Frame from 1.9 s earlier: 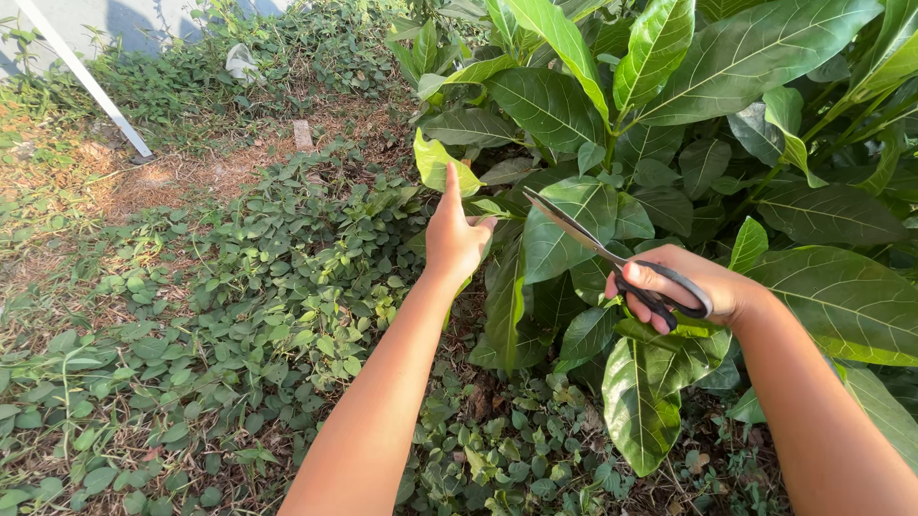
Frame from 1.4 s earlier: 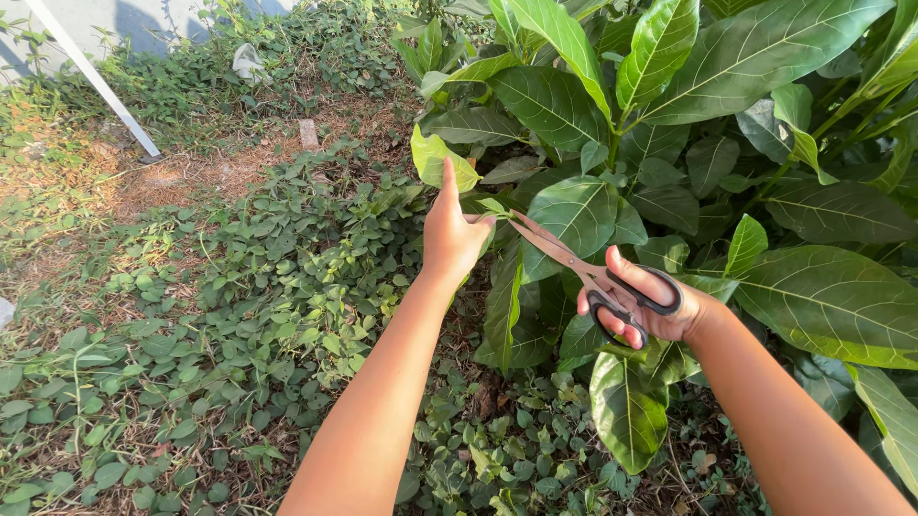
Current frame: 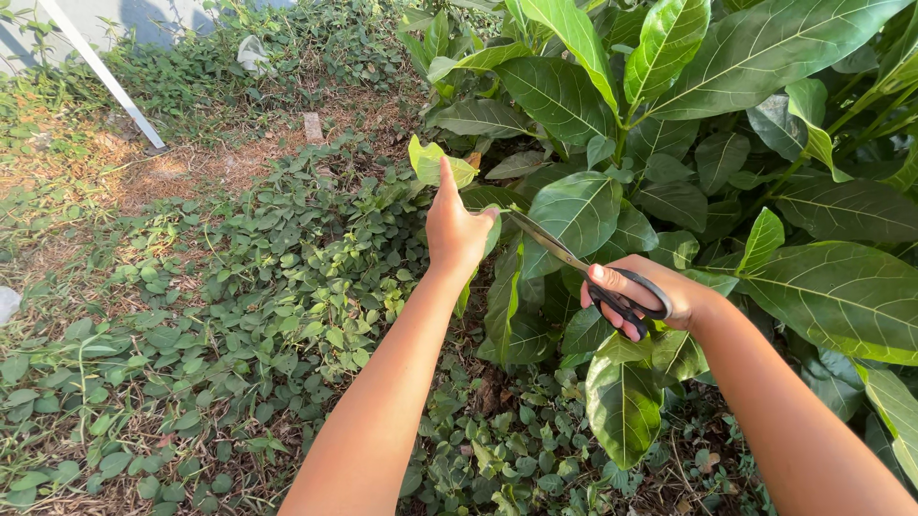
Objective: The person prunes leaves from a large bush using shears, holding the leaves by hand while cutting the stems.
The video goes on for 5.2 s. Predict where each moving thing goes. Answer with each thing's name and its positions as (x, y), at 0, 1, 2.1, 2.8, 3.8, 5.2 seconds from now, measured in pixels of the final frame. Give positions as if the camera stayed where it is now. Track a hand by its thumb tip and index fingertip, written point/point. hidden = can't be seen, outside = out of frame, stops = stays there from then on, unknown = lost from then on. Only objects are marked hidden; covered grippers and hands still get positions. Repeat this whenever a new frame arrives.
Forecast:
black-handled metal shears: (594, 274) (586, 273) (429, 266) (592, 166) (676, 59) (607, 290)
light green oval leaf: (439, 166) (438, 166) (348, 313) (465, 394) stops
left hand: (497, 212)/(436, 154) (495, 211)/(438, 155) (374, 260)/(341, 242) (521, 164)/(493, 136) (514, 253)/(523, 220) (514, 193)/(517, 203)
right hand: (596, 262)/(590, 310) (575, 276)/(583, 305) (410, 283)/(427, 292) (564, 190)/(562, 196) (619, 94)/(669, 71) (601, 300)/(586, 321)

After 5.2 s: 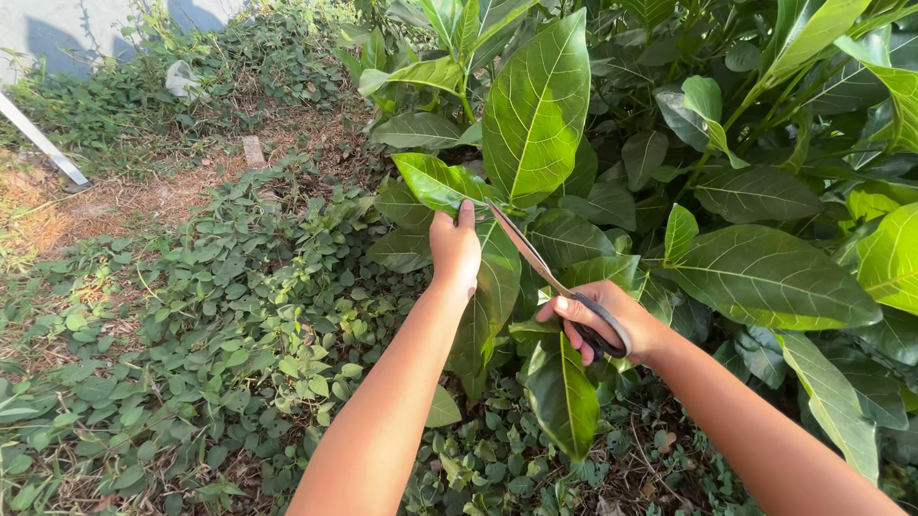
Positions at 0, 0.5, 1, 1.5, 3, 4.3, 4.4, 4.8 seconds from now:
black-handled metal shears: (561, 290) (576, 285) (574, 280) (553, 275) (579, 270) (567, 275) stops
long dark green leaf: (495, 280) (495, 280) (495, 280) (495, 280) (495, 280) (480, 296) (477, 302) (396, 282)
left hand: (467, 203)/(471, 212) (458, 207)/(463, 219) (465, 208)/(466, 228) (460, 210)/(464, 220) (451, 211)/(456, 211) (494, 223)/(482, 236) (497, 234)/(478, 234) (469, 231)/(465, 210)
right hand: (555, 300)/(545, 321) (589, 270)/(568, 327) (581, 261)/(564, 315) (554, 264)/(550, 312) (556, 298)/(602, 293) (561, 281)/(573, 313) (562, 283)/(573, 313) (557, 288)/(570, 316)

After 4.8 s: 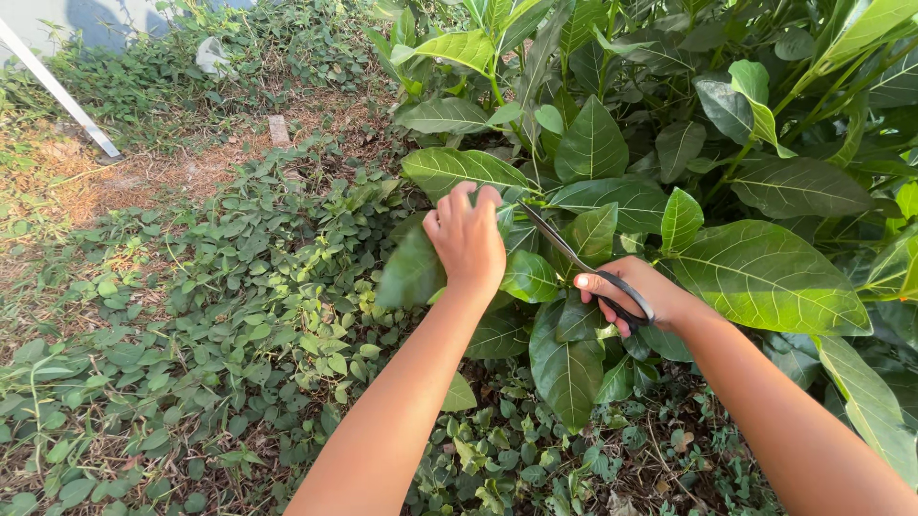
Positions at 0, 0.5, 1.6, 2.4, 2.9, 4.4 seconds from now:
black-handled metal shears: (584, 267) (579, 273) (591, 269) (568, 259) (663, 211) (588, 231)
long dark green leaf: (419, 262) (475, 292) (481, 289) (328, 485) stops
left hand: (491, 216)/(489, 193) (504, 221)/(493, 214) (506, 224)/(496, 219) (380, 209)/(363, 212) (493, 235)/(491, 234) (506, 251)/(515, 223)
right hand: (579, 277)/(590, 307) (575, 277)/(580, 311) (579, 283)/(594, 304) (548, 269)/(581, 295) (646, 237)/(645, 240) (568, 260)/(578, 217)

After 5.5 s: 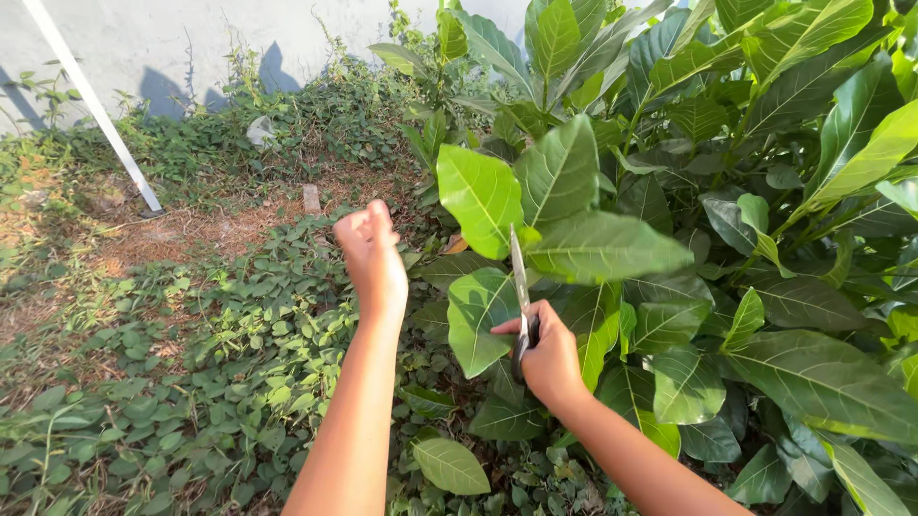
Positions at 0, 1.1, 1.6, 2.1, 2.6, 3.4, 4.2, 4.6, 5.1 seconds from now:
black-handled metal shears: (525, 305) (536, 357) (526, 387) (619, 315) (498, 338) (513, 363) (508, 382) stops
pale green veined leaf: hidden hidden hidden hidden (506, 398) (499, 377) (467, 387) (461, 393) (456, 386)
bright green leafy shoot: (552, 215) (492, 268) (498, 295) (485, 367) (460, 409) (410, 357) (419, 379) hidden hidden
left hand: (376, 204)/(369, 209) (347, 242)/(411, 251) (467, 315)/(447, 302) (476, 354)/(434, 343) (463, 343)/(463, 334) (464, 335)/(452, 308) (439, 328)/(419, 333) (445, 353)/(427, 322) (438, 347)/(430, 339)
right hand: (517, 339)/(522, 327) (532, 365)/(535, 387) (516, 390)/(514, 410) (594, 368)/(594, 339) (485, 370)/(498, 339) (501, 382)/(501, 362) (512, 376)/(508, 414) (504, 365)/(497, 406) (500, 383)/(501, 410)

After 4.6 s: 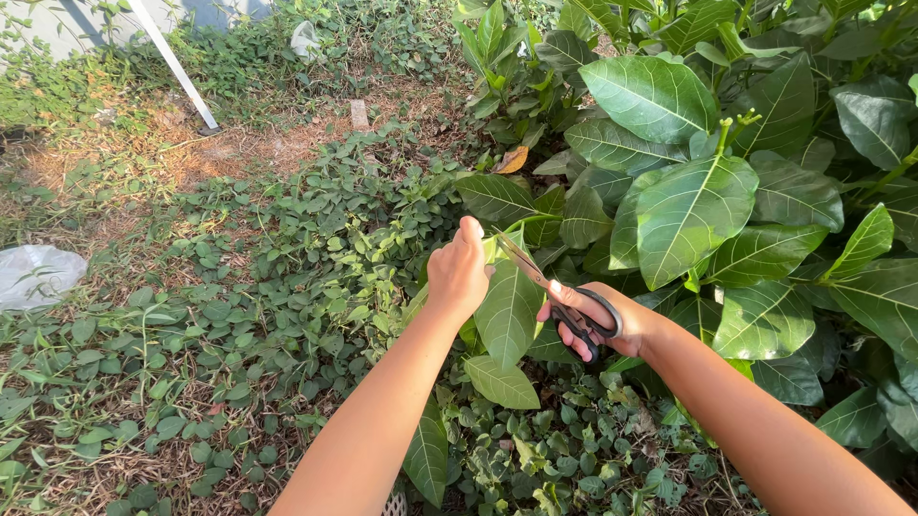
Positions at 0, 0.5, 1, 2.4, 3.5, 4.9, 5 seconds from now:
black-handled metal shears: (552, 291) (552, 296) (564, 285) (563, 284) (573, 285) (569, 274) (567, 270)
pale green veined leaf: (506, 308) (500, 302) (493, 295) (469, 292) (458, 292) (404, 366) (398, 375)
glossy green leaf: hidden hidden hidden hidden (447, 349) (333, 369) (333, 369)
bright green leafy shoot: hidden hidden hidden hidden hidden (516, 292) (499, 300)
left hand: (491, 268)/(474, 234) (483, 262)/(476, 254) (480, 259)/(468, 242) (489, 268)/(471, 246) (467, 259)/(464, 245) (525, 238)/(475, 192) (517, 260)/(493, 205)
right hand: (556, 280)/(543, 322) (549, 299)/(547, 327) (564, 286)/(557, 314) (558, 284)/(561, 316) (580, 264)/(563, 318) (575, 259)/(561, 299) (575, 258)/(561, 300)

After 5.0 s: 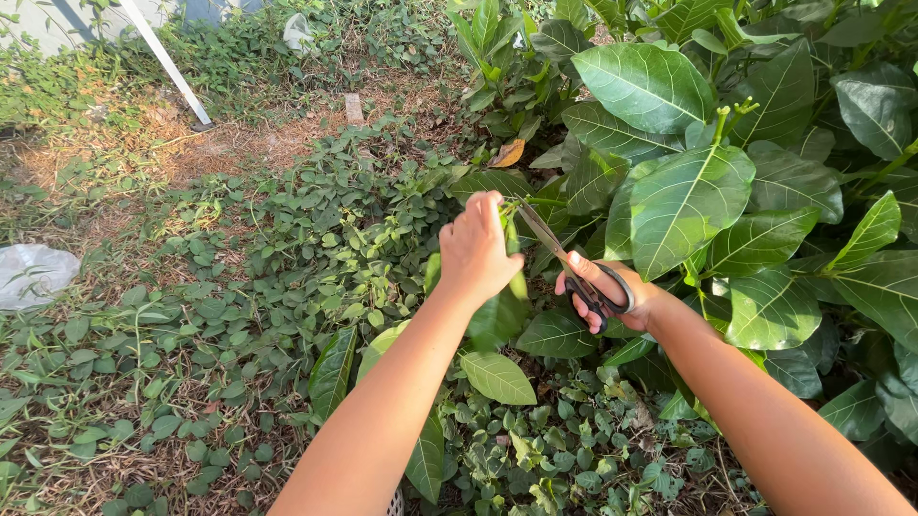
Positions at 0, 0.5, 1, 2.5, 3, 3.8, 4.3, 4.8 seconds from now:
black-handled metal shears: (568, 264) (583, 296) (519, 311) (568, 287) (599, 281) (583, 278) (586, 276) (589, 272)
bright green leafy shoot: (499, 294) (458, 259) (447, 244) (486, 252) (474, 246) (483, 240) (510, 247) (511, 248)
left hand: (517, 254)/(493, 198) (476, 232)/(458, 226) (425, 257)/(416, 229) (478, 267)/(500, 227) (457, 260)/(484, 231) (477, 251)/(461, 230) (505, 243)/(486, 231) (517, 268)/(505, 203)
right hand: (576, 251)/(562, 293) (597, 294)/(579, 330) (521, 312)/(512, 340) (594, 302)/(561, 324) (622, 288)/(602, 316) (576, 293)/(569, 294) (596, 282)/(576, 302) (592, 278)/(582, 299)

